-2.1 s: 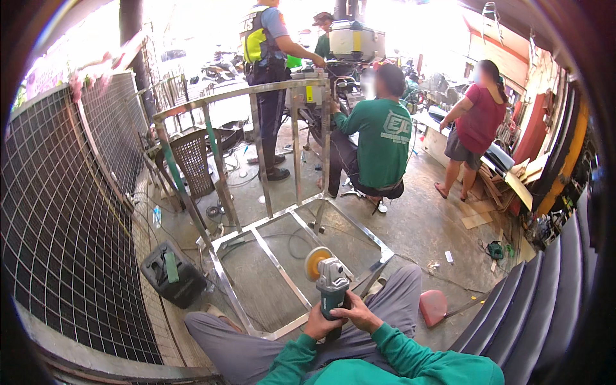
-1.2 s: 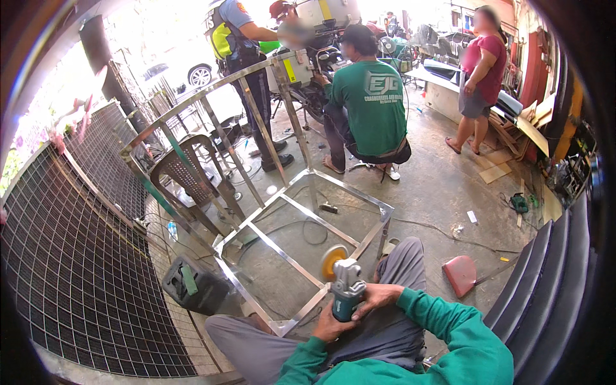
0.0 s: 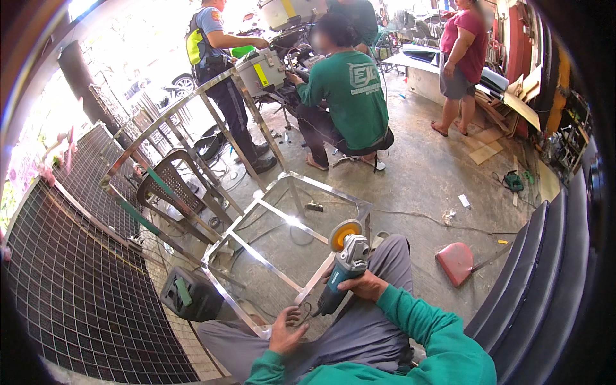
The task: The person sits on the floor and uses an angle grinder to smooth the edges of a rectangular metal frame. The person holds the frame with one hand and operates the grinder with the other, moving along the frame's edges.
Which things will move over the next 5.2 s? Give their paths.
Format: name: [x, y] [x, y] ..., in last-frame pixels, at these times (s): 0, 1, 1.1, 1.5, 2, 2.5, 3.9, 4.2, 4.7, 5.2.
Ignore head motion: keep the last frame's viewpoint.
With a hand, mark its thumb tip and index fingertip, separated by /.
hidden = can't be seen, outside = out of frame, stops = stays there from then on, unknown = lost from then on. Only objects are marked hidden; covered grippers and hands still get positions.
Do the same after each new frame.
teal angle grinder with orange disc: [345, 269] [356, 266] [356, 266] [359, 266] stops
left hand: [308, 326]/[297, 309] outside outside [278, 378]/outside stops
right hand: [341, 289]/[332, 269] [355, 267]/[345, 258] [356, 266]/[345, 257] [360, 265]/[349, 256] stops

